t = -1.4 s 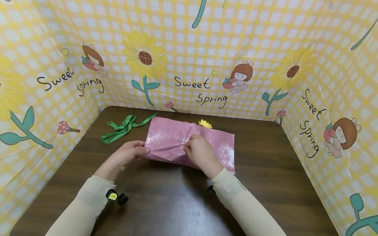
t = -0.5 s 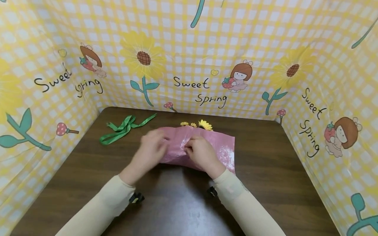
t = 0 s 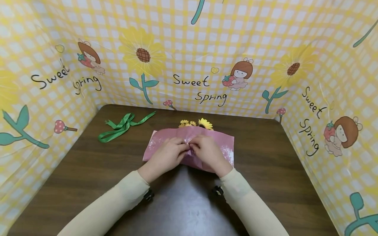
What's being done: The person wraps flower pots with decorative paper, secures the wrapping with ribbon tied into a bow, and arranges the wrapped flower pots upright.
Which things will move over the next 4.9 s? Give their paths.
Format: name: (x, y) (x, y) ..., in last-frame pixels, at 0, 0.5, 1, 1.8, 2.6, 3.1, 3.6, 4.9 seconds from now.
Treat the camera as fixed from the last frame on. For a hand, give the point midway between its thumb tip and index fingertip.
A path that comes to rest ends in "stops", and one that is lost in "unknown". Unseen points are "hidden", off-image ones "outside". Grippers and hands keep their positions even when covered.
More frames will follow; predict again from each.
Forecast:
left hand: (184, 151) (182, 153) (183, 153) (183, 153) (180, 154) (178, 157) (149, 155) (147, 155)
right hand: (184, 144) (219, 135) (224, 152) (222, 137) (182, 145) (182, 144) (178, 145) (173, 147)

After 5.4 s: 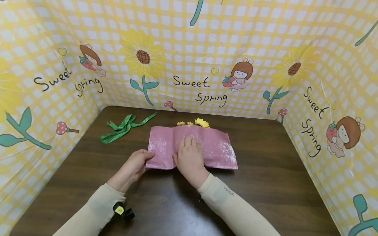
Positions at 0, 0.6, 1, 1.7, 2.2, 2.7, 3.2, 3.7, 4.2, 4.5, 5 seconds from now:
pink wrapping paper: (191, 147) (191, 148) (193, 147) (195, 147) (197, 147) (200, 147) (200, 146) (200, 147) stops
left hand: (148, 153) (150, 151) (153, 150) (160, 148) (165, 147) (170, 147) (173, 149) (176, 147) stops
right hand: (173, 148) (176, 145) (176, 145) (175, 145) (176, 146) (178, 147) (179, 148) (181, 149) stops

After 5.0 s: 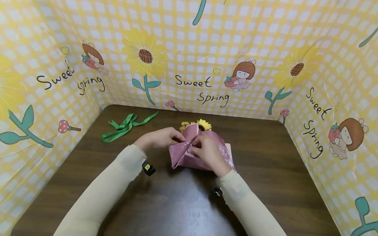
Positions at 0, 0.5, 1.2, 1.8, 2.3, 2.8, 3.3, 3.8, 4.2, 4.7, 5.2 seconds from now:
left hand: (178, 144) (180, 144) (181, 146) (182, 147) (180, 147) (182, 147) (182, 148) (183, 149) (183, 150) stops
right hand: (184, 148) (185, 148) (191, 143) (188, 146) (174, 155) (175, 162) (169, 166) (175, 164) (185, 152) (188, 150) (189, 149)

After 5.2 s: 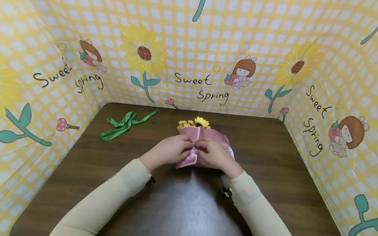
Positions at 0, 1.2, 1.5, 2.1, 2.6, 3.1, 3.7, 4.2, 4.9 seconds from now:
left hand: (186, 149) (182, 149) (182, 149) (185, 147) (188, 147) (190, 148) (191, 146) (193, 147) (195, 151)
right hand: (189, 148) (222, 143) (222, 149) (221, 147) (221, 150) (221, 149) (222, 146) (222, 150) (222, 145)

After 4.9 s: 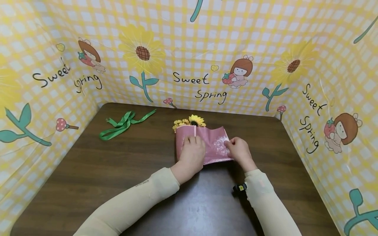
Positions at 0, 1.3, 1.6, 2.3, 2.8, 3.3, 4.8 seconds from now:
right hand: (220, 144) (217, 139) (219, 142) (220, 138) (218, 137) (220, 140) (207, 129)

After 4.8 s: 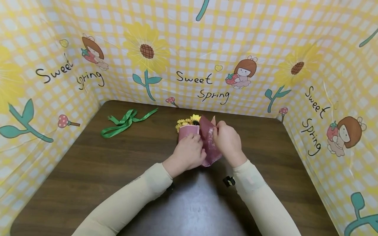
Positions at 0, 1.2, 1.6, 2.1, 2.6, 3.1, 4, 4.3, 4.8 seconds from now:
pink wrapping paper: (201, 142) (197, 145) (197, 146) (193, 147) stops
left hand: (195, 148) (191, 144) (189, 145) (187, 145) (185, 147) (182, 147) (180, 141) (179, 146) (180, 148)
right hand: (210, 129) (196, 129) (196, 130) (188, 131) (188, 140) (186, 141) (187, 143) (186, 143) (190, 145)

